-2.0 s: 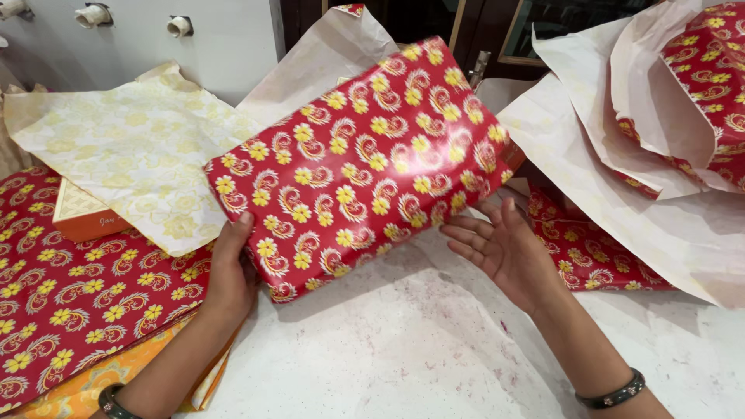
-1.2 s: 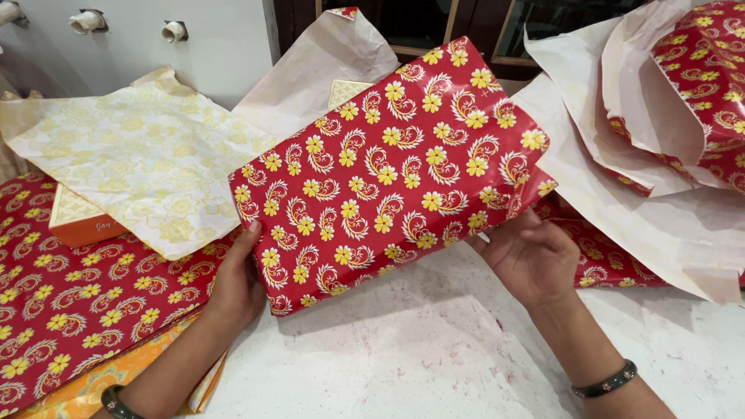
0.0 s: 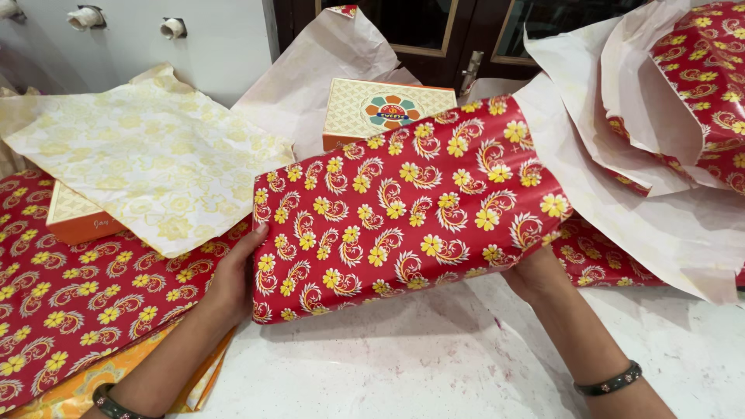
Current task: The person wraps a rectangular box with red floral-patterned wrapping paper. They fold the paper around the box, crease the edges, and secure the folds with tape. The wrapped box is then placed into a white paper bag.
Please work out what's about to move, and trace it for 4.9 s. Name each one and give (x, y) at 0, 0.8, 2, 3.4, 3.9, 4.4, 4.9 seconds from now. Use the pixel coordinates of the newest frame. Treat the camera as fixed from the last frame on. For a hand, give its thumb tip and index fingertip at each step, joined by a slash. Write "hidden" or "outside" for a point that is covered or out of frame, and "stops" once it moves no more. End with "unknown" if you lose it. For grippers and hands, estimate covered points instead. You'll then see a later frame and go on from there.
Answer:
box wrapped in red floral paper: (405, 209) (374, 196) (373, 240) (374, 251) (377, 261) (375, 258) (366, 261)
left hand: (262, 227)/(286, 230) (247, 222)/(263, 205) (276, 234)/(293, 244) (284, 242)/(265, 240) (279, 240)/(272, 236) stops
right hand: (500, 220)/(490, 203) (510, 204)/(479, 192) (472, 236)/(459, 237) (481, 246)/(480, 228) (474, 269)/(463, 255) (493, 233)/(471, 242) (467, 258)/(496, 215)

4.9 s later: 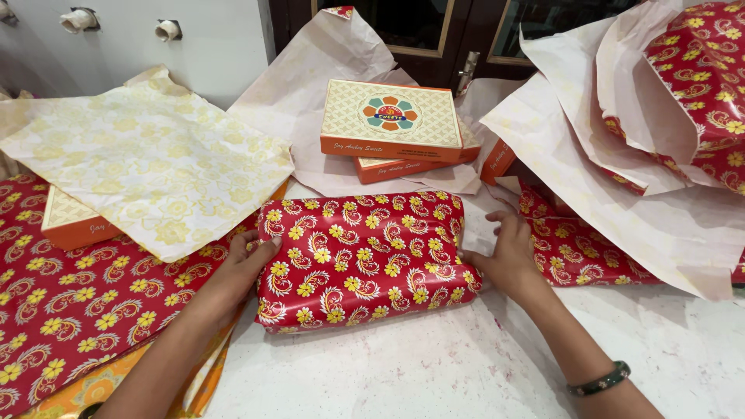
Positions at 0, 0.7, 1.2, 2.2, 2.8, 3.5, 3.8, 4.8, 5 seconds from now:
box wrapped in red floral paper: (365, 260) (371, 247) (374, 231) (410, 264) (403, 276) (416, 272) (416, 277) (433, 287) (430, 288)
left hand: (277, 238)/(267, 232) (277, 236)/(271, 219) (264, 226)/(256, 209) (298, 296)/(307, 275) (290, 265)/(302, 249) (322, 207)/(320, 174) (302, 198)/(320, 186) (350, 233)/(349, 201) (342, 213)/(341, 209)
right hand: (466, 255)/(493, 212) (461, 229)/(454, 218) (514, 197)/(485, 201) (535, 190)/(482, 218) (488, 225)/(476, 221) (495, 234)/(486, 234) (483, 258)/(477, 244) (474, 277)/(469, 248) (474, 274)/(469, 245)

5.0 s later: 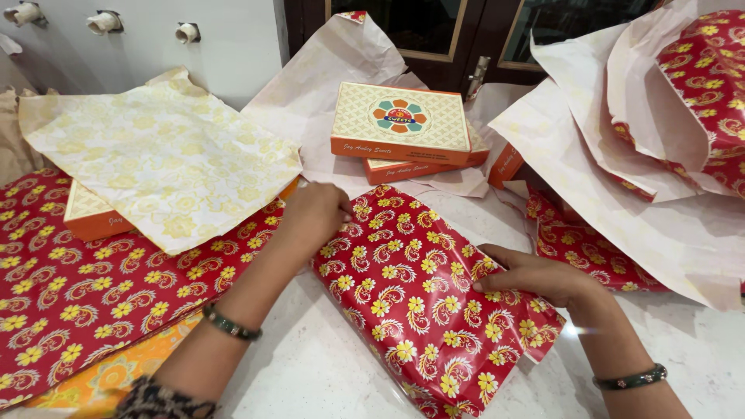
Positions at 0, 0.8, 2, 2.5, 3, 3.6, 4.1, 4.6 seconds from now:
box wrapped in red floral paper: (431, 297) (429, 301) (667, 365) (678, 364) (708, 383) (721, 375) (707, 372) (707, 372)
red floral wrapping sheet with white back: (689, 99) (689, 99) (689, 99) (689, 99) (689, 99) (689, 99) outside (635, 180)
left hand: (347, 216)/(346, 212) (341, 220)/(348, 227) (549, 349)/(576, 346) (563, 348)/(587, 345) (548, 344)/(580, 333) (530, 367)/(589, 349) (572, 257)/(597, 215) (375, 135)/(380, 135)
right hand: (476, 286)/(472, 255) (489, 297)/(477, 254) outside/(734, 382) (658, 385)/(643, 356) (538, 401)/(557, 345) (572, 415)/(553, 364) (633, 159)/(668, 128) (465, 217)/(458, 190)

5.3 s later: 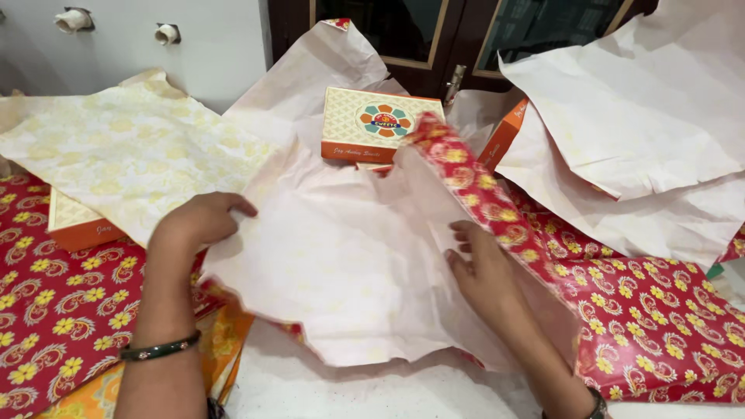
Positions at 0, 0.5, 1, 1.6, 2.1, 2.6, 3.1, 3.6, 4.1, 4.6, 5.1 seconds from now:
box wrapped in red floral paper: (652, 328) (652, 328) (657, 328) (643, 325) (640, 316) (618, 308) stops
red floral wrapping sheet with white back: (384, 256) (334, 267) (349, 264) (306, 252) (297, 249) (294, 255) stops
cream and orange sweets box: (380, 125) (380, 125) (380, 125) (380, 125) (380, 125) (371, 118) (372, 84) (402, 186) (386, 239) (385, 244) (387, 248)
left hand: (227, 226)/(257, 210) (152, 217)/(169, 214) (392, 290)/(401, 265) (367, 298)/(355, 256) (391, 282)/(382, 243) (405, 305)/(402, 269) (404, 306)/(402, 267) (298, 188)/(323, 190) (337, 222)/(325, 204) (334, 226)/(327, 212) (336, 230)/(329, 216)
right hand: (448, 256)/(454, 228) (490, 279)/(474, 264) (531, 307)/(519, 275) (521, 318)/(510, 283) (498, 287)/(499, 254) (415, 150)/(405, 116) (415, 115)/(408, 84) (369, 228)/(370, 181) (413, 228)/(428, 209) (444, 227)/(445, 212) (527, 266)/(508, 244)

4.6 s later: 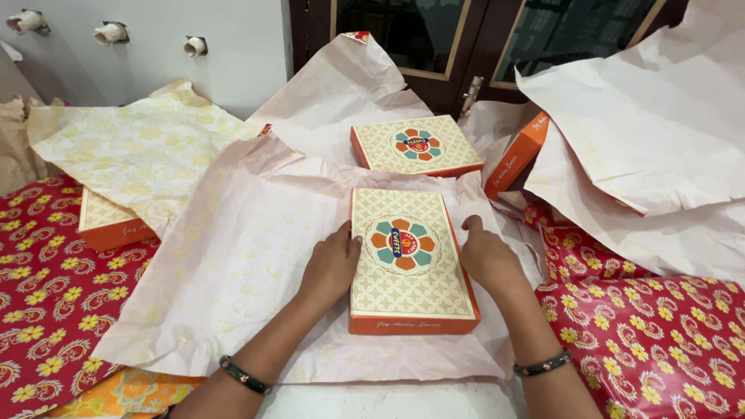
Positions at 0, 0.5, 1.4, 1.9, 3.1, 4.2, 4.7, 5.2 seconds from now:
box wrapped in red floral paper: (652, 343) (652, 343) (682, 348) stops
red floral wrapping sheet with white back: (314, 268) (314, 268) (314, 268) (314, 268) (313, 263) (325, 262) (336, 264) (332, 268)
cream and orange sweets box: (407, 257) (410, 261) (407, 258) (407, 251) (401, 257) (433, 257) (450, 264) (433, 258)
left hand: (358, 237)/(351, 223) (360, 241)/(352, 227) (358, 238)/(348, 223) (364, 239)/(346, 219) (359, 243)/(345, 220) (385, 236)/(383, 225) (412, 255)/(419, 231) (504, 311)/(514, 308)
right hand: (466, 242)/(467, 227) (552, 285)/(533, 262) (556, 319)/(556, 304) (459, 238)/(460, 224) (486, 252)/(496, 241) (495, 243)/(504, 233) (506, 234)/(495, 238) (505, 251)/(490, 246)

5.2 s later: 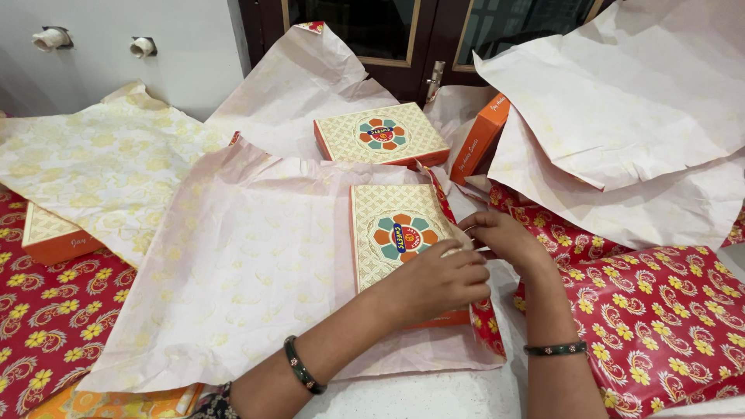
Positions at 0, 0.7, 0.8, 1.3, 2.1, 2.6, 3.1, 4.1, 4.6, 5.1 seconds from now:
red floral wrapping sheet with white back: (297, 268) (289, 266) (288, 265) (285, 271) (284, 270) (299, 272) (404, 255) (440, 255) stops
left hand: (468, 297)/(478, 292) (458, 336)/(456, 321) (455, 333)/(457, 321) (443, 338)/(446, 327) (446, 330)/(458, 319) (153, 219)/(143, 206) (432, 116)/(429, 128) (388, 246)/(371, 217) (403, 263)/(390, 226) (403, 261)/(392, 226)
right hand: (473, 236)/(458, 232) (442, 237)/(437, 212) (433, 237)/(433, 208) (418, 209)/(423, 186) (417, 228)/(424, 205) (412, 224)/(421, 202) (433, 231)/(433, 199) (473, 256)/(458, 241) (475, 249)/(460, 236) (484, 249)/(466, 240)

